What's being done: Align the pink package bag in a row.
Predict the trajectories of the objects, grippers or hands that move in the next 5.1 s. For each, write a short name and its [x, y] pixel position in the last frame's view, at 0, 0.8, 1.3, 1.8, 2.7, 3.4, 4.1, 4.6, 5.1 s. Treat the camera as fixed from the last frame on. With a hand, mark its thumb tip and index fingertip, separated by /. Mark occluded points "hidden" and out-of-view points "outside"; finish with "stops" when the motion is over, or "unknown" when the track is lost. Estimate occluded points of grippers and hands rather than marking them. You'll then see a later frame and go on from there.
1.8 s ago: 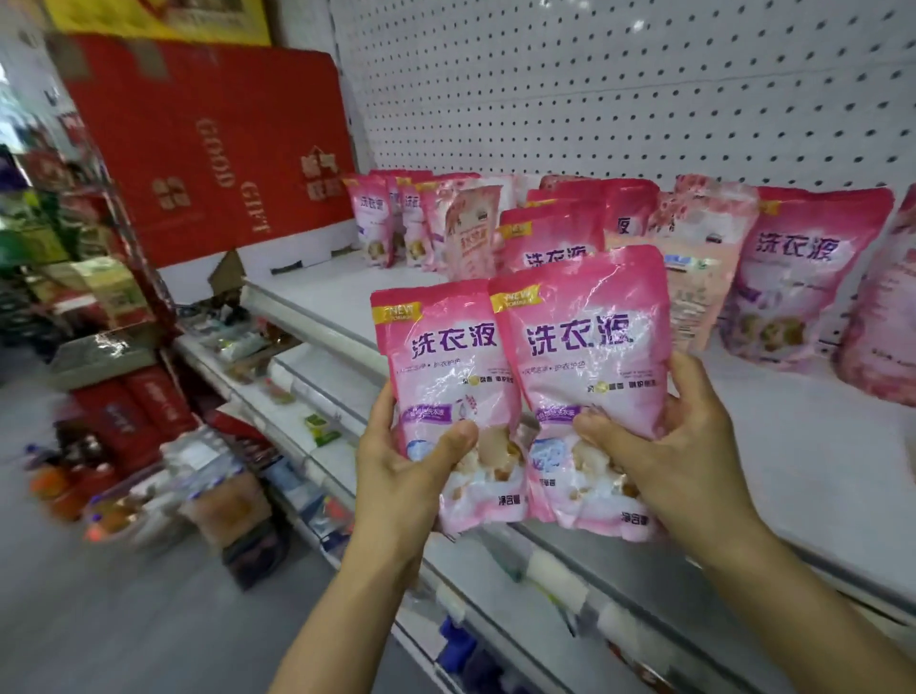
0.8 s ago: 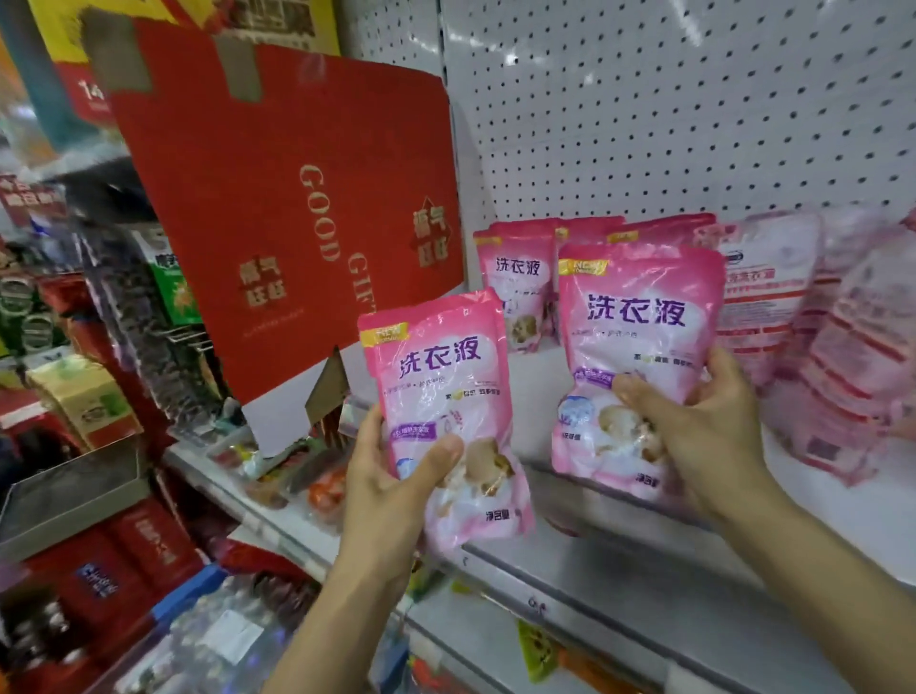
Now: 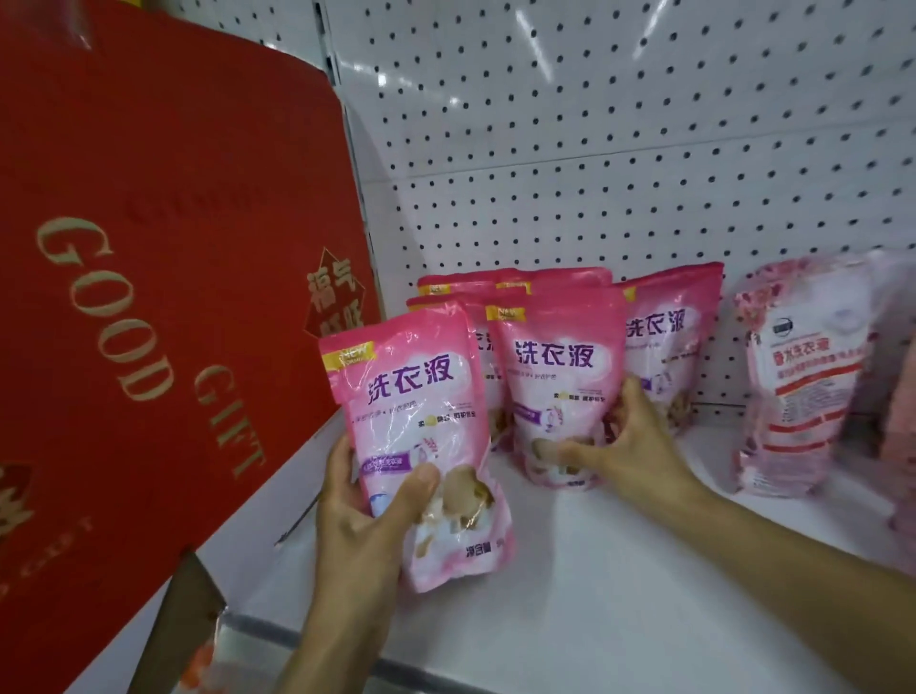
bright pink detergent pouch: [422, 444] [600, 435] [649, 401] [668, 388] [676, 380] stops
bright pink detergent pouch: [561, 386] [507, 354] [558, 383] [554, 382] [540, 381] stops
pale floral detergent pouch: [804, 379] [804, 379] [804, 379] [804, 379] [804, 379] outside outside outside outside
left hand: [436, 477]/[388, 416] [606, 488]/[548, 385] [562, 311]/[533, 255] [545, 294]/[553, 299] [883, 505]/[857, 404] outside outside outside outside
right hand: [550, 456]/[586, 387] [617, 339]/[618, 325] [646, 323]/[646, 334] [661, 304]/[654, 304] outside unknown

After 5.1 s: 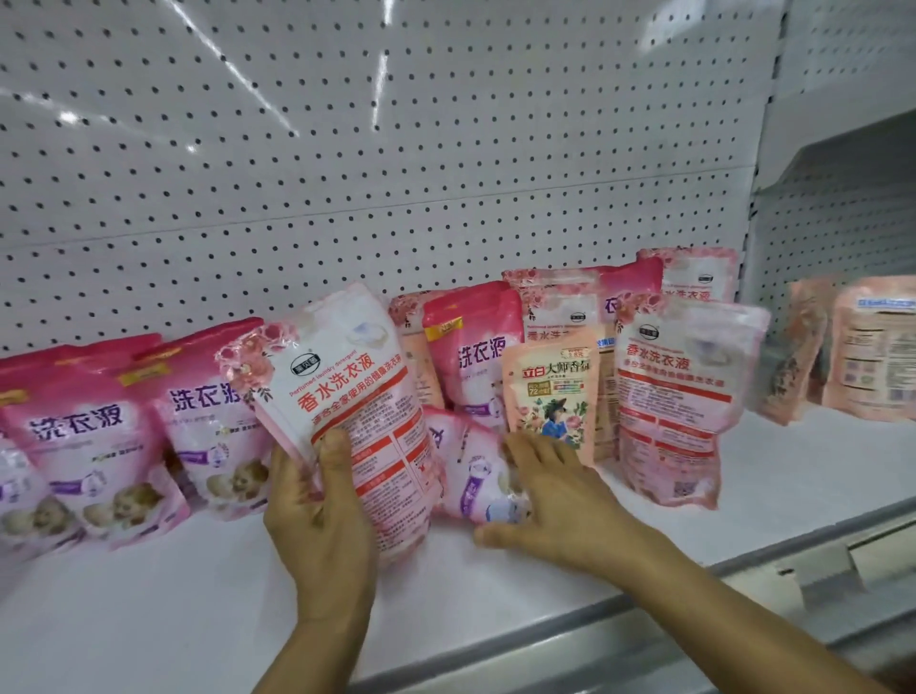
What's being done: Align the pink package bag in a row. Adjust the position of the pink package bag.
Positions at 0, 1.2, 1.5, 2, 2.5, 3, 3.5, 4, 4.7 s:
pale floral detergent pouch: [355, 422] [406, 414] [462, 421] [447, 447] stops
bright pink detergent pouch: [475, 469] [512, 422] [520, 423] [518, 423] [530, 425] stops
small peach detergent pouch: [419, 365] [419, 365] [419, 365] [403, 406] [298, 467] [341, 474] [345, 463] [434, 519] outside
small peach detergent pouch: [552, 398] [552, 398] [552, 398] [552, 398] [552, 398] [577, 406] [544, 308] [717, 362] outside
left hand: [328, 430]/[321, 405] [389, 419]/[389, 392] [458, 477]/[475, 411] [388, 378]/[380, 371] [244, 388]/[239, 391] [286, 390]/[285, 388] [288, 377]/[286, 374] [383, 421]/[386, 409] outside
right hand: [475, 528]/[495, 430] [524, 369]/[530, 377] [477, 402]/[531, 365] [472, 415]/[529, 364] [585, 359]/[579, 366] [560, 339]/[575, 341] [562, 240]/[557, 257] [773, 216]/[785, 230] outside

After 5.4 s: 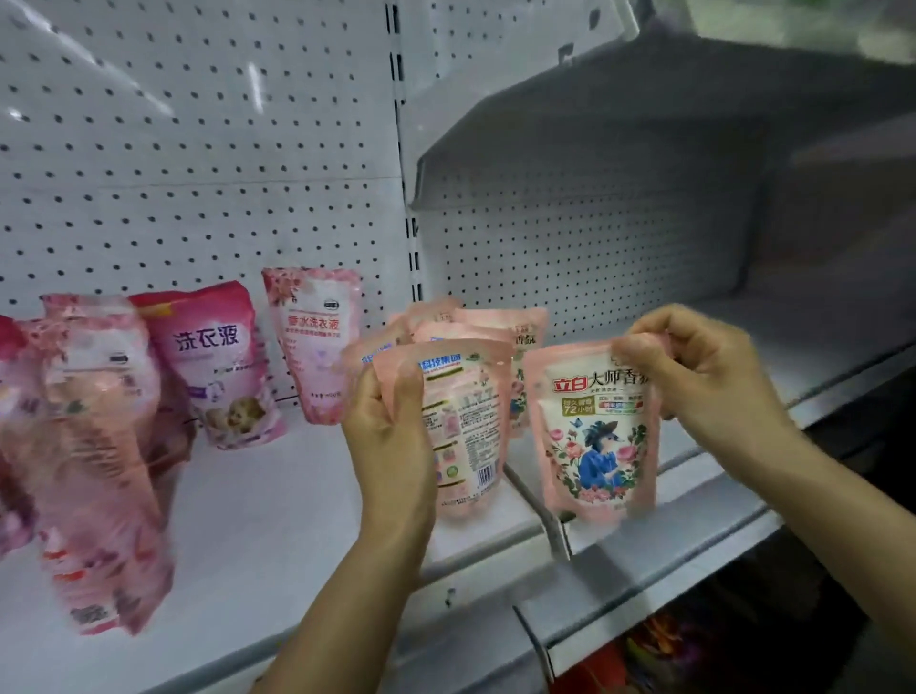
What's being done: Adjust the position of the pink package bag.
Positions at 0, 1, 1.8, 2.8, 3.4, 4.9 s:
pale floral detergent pouch: [100, 501] [100, 501] [66, 506] [151, 442] [161, 442] [161, 442]
bright pink detergent pouch: outside outside outside outside outside [54, 498]
small peach detergent pouch: [597, 429] [535, 419] stops
bright pink detergent pouch: [215, 365] [215, 365] [211, 377] [273, 447] [326, 448] [309, 455]
left hand: [406, 366]/[423, 367] [409, 434]/[367, 410] [156, 589]/[46, 480] [218, 518]/[124, 481] outside [82, 570]/[74, 496]
right hand: [623, 345]/[627, 358] [543, 332]/[527, 307] [206, 319]/[223, 317] [254, 423]/[263, 391] [286, 493]/[308, 437] [256, 533]/[290, 450]

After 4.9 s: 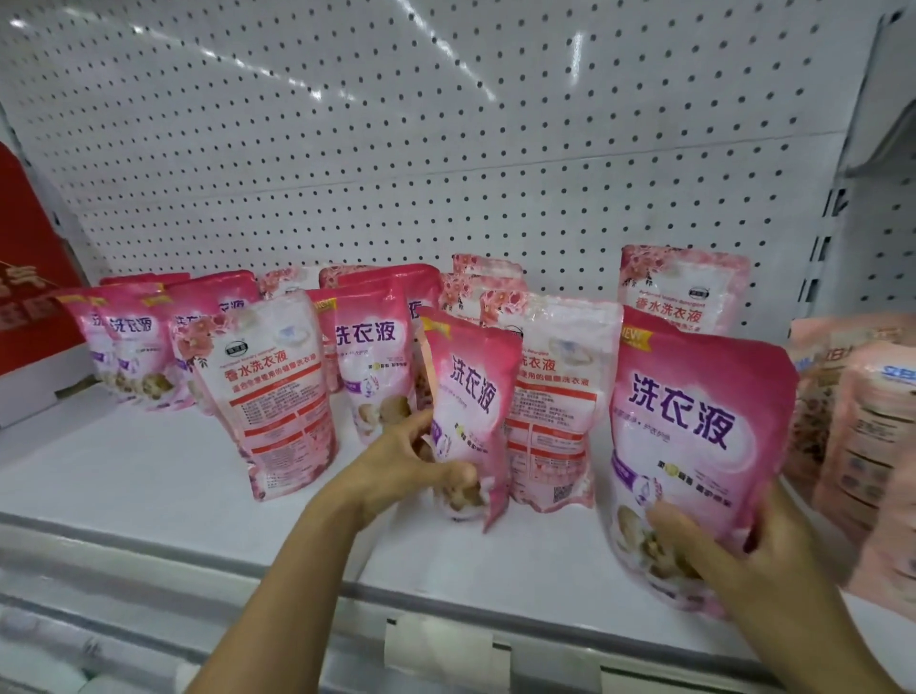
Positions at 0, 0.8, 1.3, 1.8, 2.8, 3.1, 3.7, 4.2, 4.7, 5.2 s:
bright pink detergent pouch: [469, 418] [472, 426] outside outside outside outside [52, 367] [59, 363] [63, 363] [48, 366]
bright pink detergent pouch: [690, 461] [720, 443] outside outside [13, 447] [88, 389] [85, 378] [115, 370] [89, 368] [90, 366]
left hand: [486, 484]/[474, 419] [507, 477]/[478, 434] outside outside outside outside [16, 326]/[31, 328] [19, 317]/[38, 323] [20, 341]/[14, 316] [11, 411]/[21, 387]
right hand: [647, 526]/[685, 451] [684, 491]/[721, 427] outside/[837, 643] outside outside [1, 390]/[77, 394] [45, 347]/[75, 343] [78, 330]/[113, 340] [63, 342]/[74, 326] [17, 420]/[45, 401]

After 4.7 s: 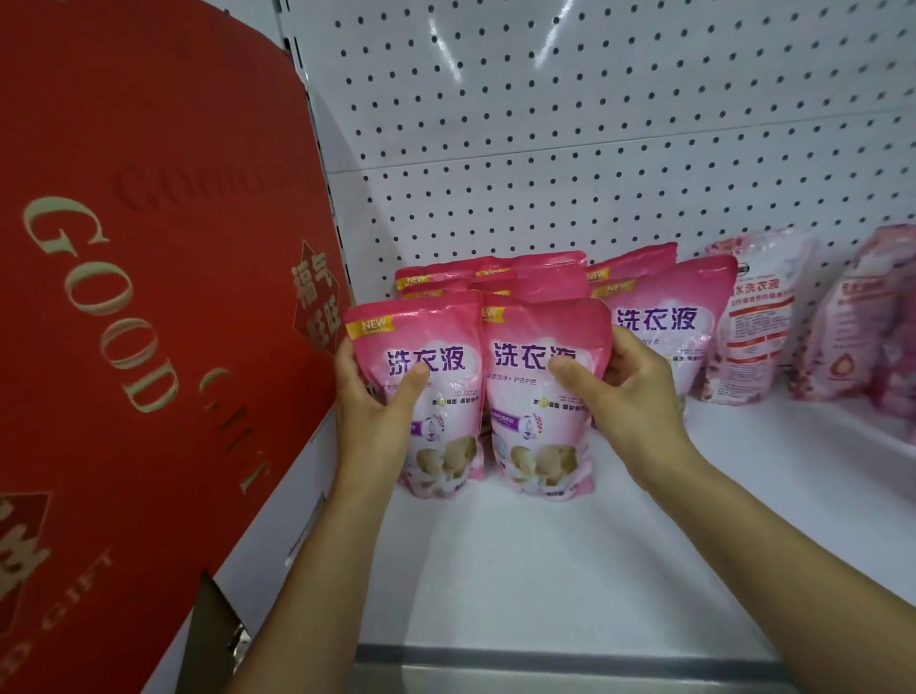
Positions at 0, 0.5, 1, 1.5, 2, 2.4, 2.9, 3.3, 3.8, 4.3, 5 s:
pale floral detergent pouch: [787, 357] [787, 357] [787, 357] [897, 389] [825, 337] [858, 334] stops
bright pink detergent pouch: [426, 393] [456, 401] stops
bright pink detergent pouch: outside outside outside outside outside outside outside outside outside [773, 390] [662, 375]
bright pink detergent pouch: outside outside outside outside outside outside outside outside outside [527, 542] [432, 420]
left hand: [427, 365]/[366, 327] [651, 484]/[633, 439] outside outside [867, 363]/[830, 333] outside outside outside outside [464, 486]/[480, 482] [384, 375]/[392, 368]
right hand: [553, 360]/[566, 333] [848, 503]/[803, 460] outside outside outside outside outside outside outside [803, 328]/[825, 342] [789, 351]/[829, 345]

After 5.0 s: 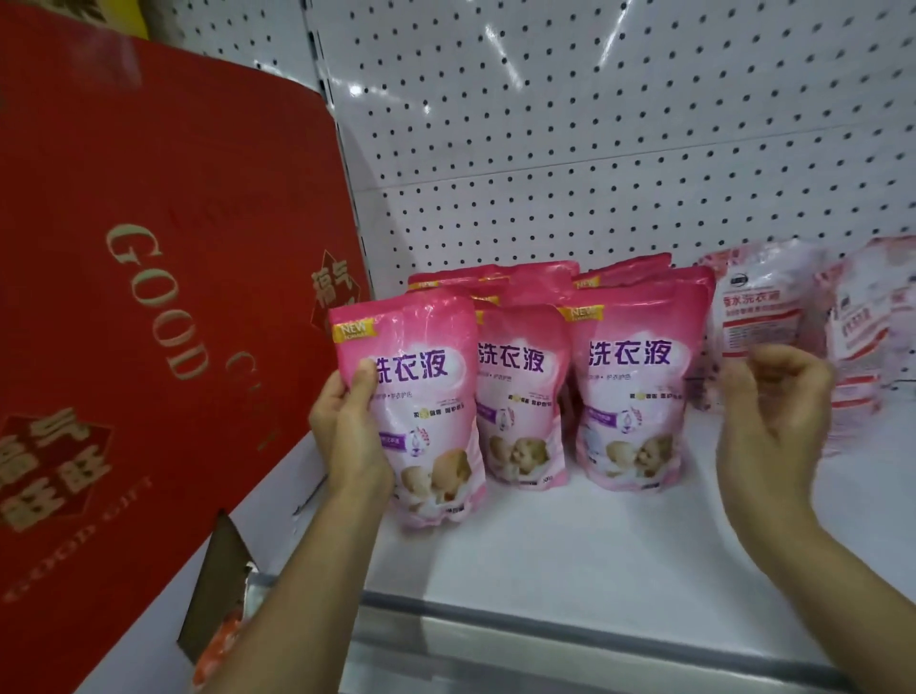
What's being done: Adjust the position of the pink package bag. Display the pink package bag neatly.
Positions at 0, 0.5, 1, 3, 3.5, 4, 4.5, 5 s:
pale floral detergent pouch: [862, 351] [862, 351] [862, 351] hidden outside outside outside outside
bright pink detergent pouch: [418, 408] [419, 424] [469, 410] [527, 382] [527, 382] [527, 382] hidden hidden
pale floral detergent pouch: [759, 315] [759, 315] [759, 315] [841, 328] [775, 327] [870, 337] [869, 322] outside
pale floral detergent pouch: outside outside outside outside [912, 317] outside outside outside
left hand: [375, 365]/[381, 360] [461, 515]/[420, 442] [495, 502]/[460, 442] [906, 260]/[899, 227] [774, 255]/[778, 243] [819, 265]/[829, 268] [855, 237]/[820, 244] outside
right hand: [735, 360]/[763, 355] [515, 504]/[503, 439] [522, 501]/[507, 443] unknown

